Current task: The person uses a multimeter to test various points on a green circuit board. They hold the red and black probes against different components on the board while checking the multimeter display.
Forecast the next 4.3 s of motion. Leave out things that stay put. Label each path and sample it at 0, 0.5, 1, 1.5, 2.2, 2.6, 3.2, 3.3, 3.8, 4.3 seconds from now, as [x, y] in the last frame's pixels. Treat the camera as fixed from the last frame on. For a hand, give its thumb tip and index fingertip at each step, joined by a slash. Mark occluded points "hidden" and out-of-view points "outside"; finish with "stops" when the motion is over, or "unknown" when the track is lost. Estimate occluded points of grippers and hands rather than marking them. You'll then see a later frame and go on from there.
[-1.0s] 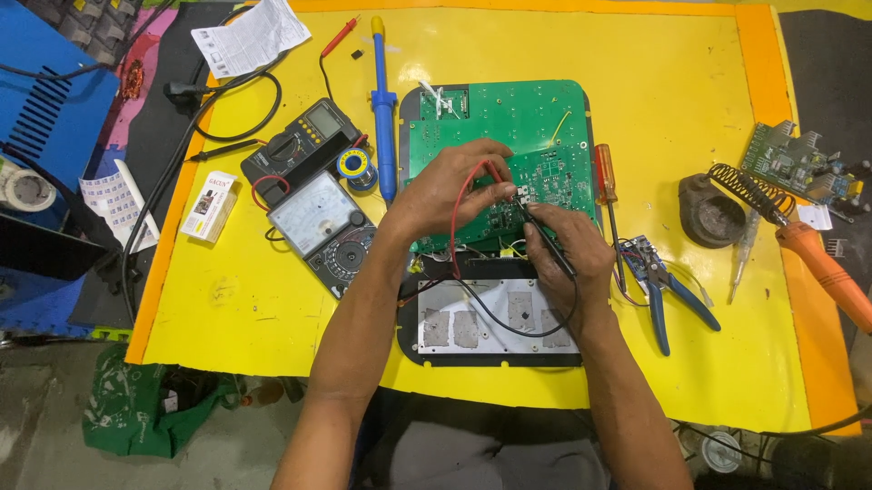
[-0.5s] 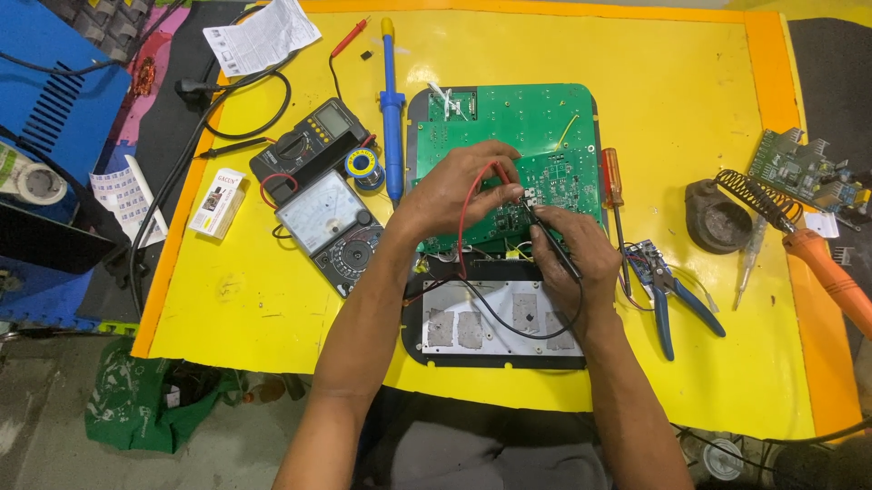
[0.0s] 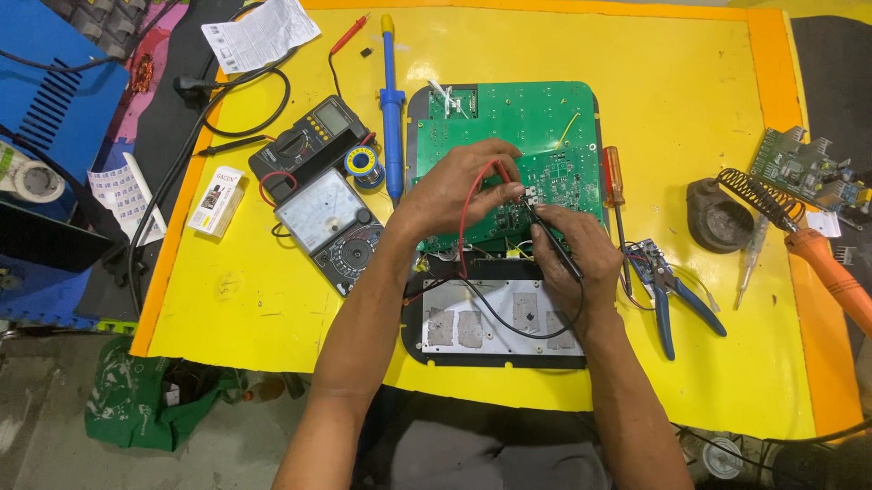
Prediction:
red multimeter probe: [503, 173] [500, 168] [501, 172] [494, 163] [480, 140] [475, 129] [475, 129] [475, 131] [474, 133] [440, 137]
black multimeter probe: [552, 237] [554, 249] [552, 252] [538, 260] [536, 266] [537, 261] [535, 253] [536, 256] stops
left hand: [525, 188]/[516, 191] [524, 186]/[514, 192] [520, 189]/[511, 193] [519, 179]/[517, 182] [500, 140]/[506, 151] [490, 124]/[498, 133] [490, 125]/[497, 134] [489, 127]/[496, 134] [490, 126]/[495, 135] [462, 138]/[471, 133]
right hand: [533, 225]/[535, 212] [532, 230]/[534, 220] [530, 237]/[530, 230] [517, 241]/[517, 234] [506, 249]/[509, 238] [511, 241]/[513, 234] [513, 237]/[516, 230] [512, 240]/[514, 232] [517, 238]/[518, 230] [513, 240]/[511, 232]

